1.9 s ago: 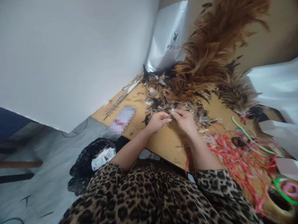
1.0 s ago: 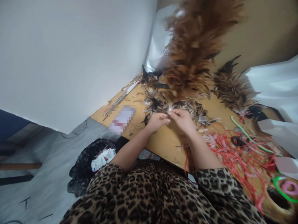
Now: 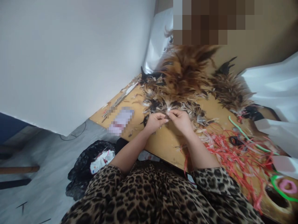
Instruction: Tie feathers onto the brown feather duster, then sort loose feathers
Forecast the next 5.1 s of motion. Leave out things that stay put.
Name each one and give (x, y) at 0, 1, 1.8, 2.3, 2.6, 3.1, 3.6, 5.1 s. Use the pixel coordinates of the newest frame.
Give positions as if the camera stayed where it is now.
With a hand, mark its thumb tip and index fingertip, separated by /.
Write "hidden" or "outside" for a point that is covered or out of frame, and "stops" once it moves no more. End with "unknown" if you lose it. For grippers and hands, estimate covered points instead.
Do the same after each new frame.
brown feather duster: (191, 53) (178, 48) (200, 46) (213, 47) (201, 46) (197, 49) (180, 47) (190, 40)

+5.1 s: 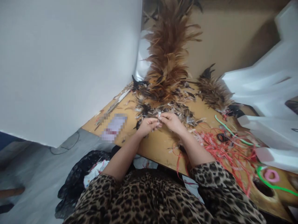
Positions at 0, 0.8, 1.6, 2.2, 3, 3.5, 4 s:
brown feather duster: (168, 53) (175, 62) (212, 66) (236, 57) (204, 46) (221, 52) (219, 68)
left hand: (160, 124)/(161, 124) (162, 126)/(160, 124) (176, 132)/(172, 128) (185, 129)/(178, 126) (182, 122)/(174, 118) (173, 118)/(171, 117) (173, 123)/(174, 124)
right hand: (159, 118)/(157, 121) (160, 119)/(159, 122) (173, 124)/(171, 128) (180, 122)/(177, 125) (177, 115)/(175, 116) (173, 114)/(172, 115) (171, 118)/(169, 118)

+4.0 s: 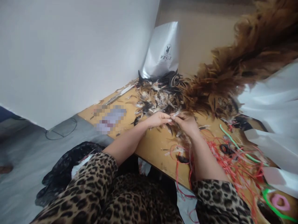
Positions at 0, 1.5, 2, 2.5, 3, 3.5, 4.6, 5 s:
brown feather duster: (235, 65) (208, 64) (191, 62) (193, 61) (208, 66) (190, 61) (209, 64) (206, 64)
left hand: (174, 123)/(175, 124) (173, 120)/(174, 119) (174, 120)/(170, 117) (173, 120)/(169, 116) (172, 120)/(169, 115) (173, 122)/(167, 119) (171, 119)/(169, 118) (170, 120)/(166, 118)

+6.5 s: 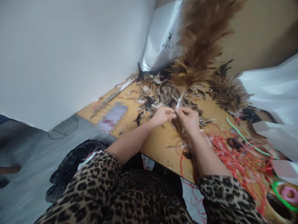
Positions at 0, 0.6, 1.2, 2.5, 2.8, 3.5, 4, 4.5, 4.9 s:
brown feather duster: (200, 42) (199, 42) (206, 44) (197, 43) (215, 44) (216, 41) (198, 50) (200, 56) (205, 60)
white binding ribbon: hidden hidden (188, 141) (190, 145) (191, 146) (191, 147) (192, 153) (190, 150) (190, 148)

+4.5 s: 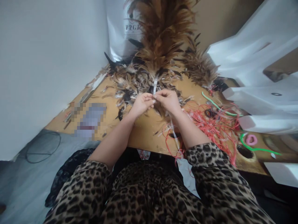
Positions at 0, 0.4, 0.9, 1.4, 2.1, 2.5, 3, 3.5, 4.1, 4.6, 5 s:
brown feather duster: (161, 31) (167, 35) (166, 47) (161, 46) (171, 32) (162, 25) (156, 19) (165, 17) (151, 14) (136, 16) (126, 27)
left hand: (158, 102)/(155, 99) (157, 101)/(153, 99) (158, 101)/(152, 100) (157, 101)/(153, 99) (158, 101)/(156, 99) (158, 102)/(155, 100) (158, 102)/(154, 100) (158, 102)/(154, 101) (158, 103)/(157, 101) (157, 103)/(156, 102) (156, 104)/(150, 105)

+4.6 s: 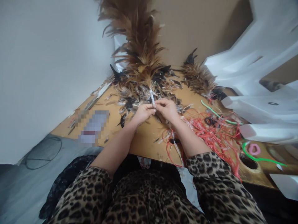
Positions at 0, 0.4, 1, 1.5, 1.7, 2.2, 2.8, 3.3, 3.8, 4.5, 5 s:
brown feather duster: (140, 39) (131, 47) (166, 39) (182, 44) (172, 42) (170, 42) (153, 44) (150, 40) (146, 31) (155, 26) (171, 32)
white binding ribbon: (174, 138) (173, 141) (172, 139) (173, 136) (172, 139) (172, 136) (171, 132) (178, 114) (173, 117) (166, 122) hidden
left hand: (157, 111)/(157, 110) (156, 112)/(151, 112) (157, 109)/(155, 109) (156, 110)/(157, 111) (157, 110)/(155, 109) (157, 109)/(154, 107) (155, 106)/(155, 103) (150, 102)/(148, 100) (143, 99)/(142, 97) (153, 105)/(151, 103) (157, 109)/(152, 107)
right hand: (154, 106)/(153, 104) (151, 107)/(151, 107) (155, 105)/(154, 106) (154, 106)/(154, 107) (153, 106)/(153, 107) (154, 105)/(153, 106) (156, 105)/(155, 102) (200, 124)/(201, 130) unknown

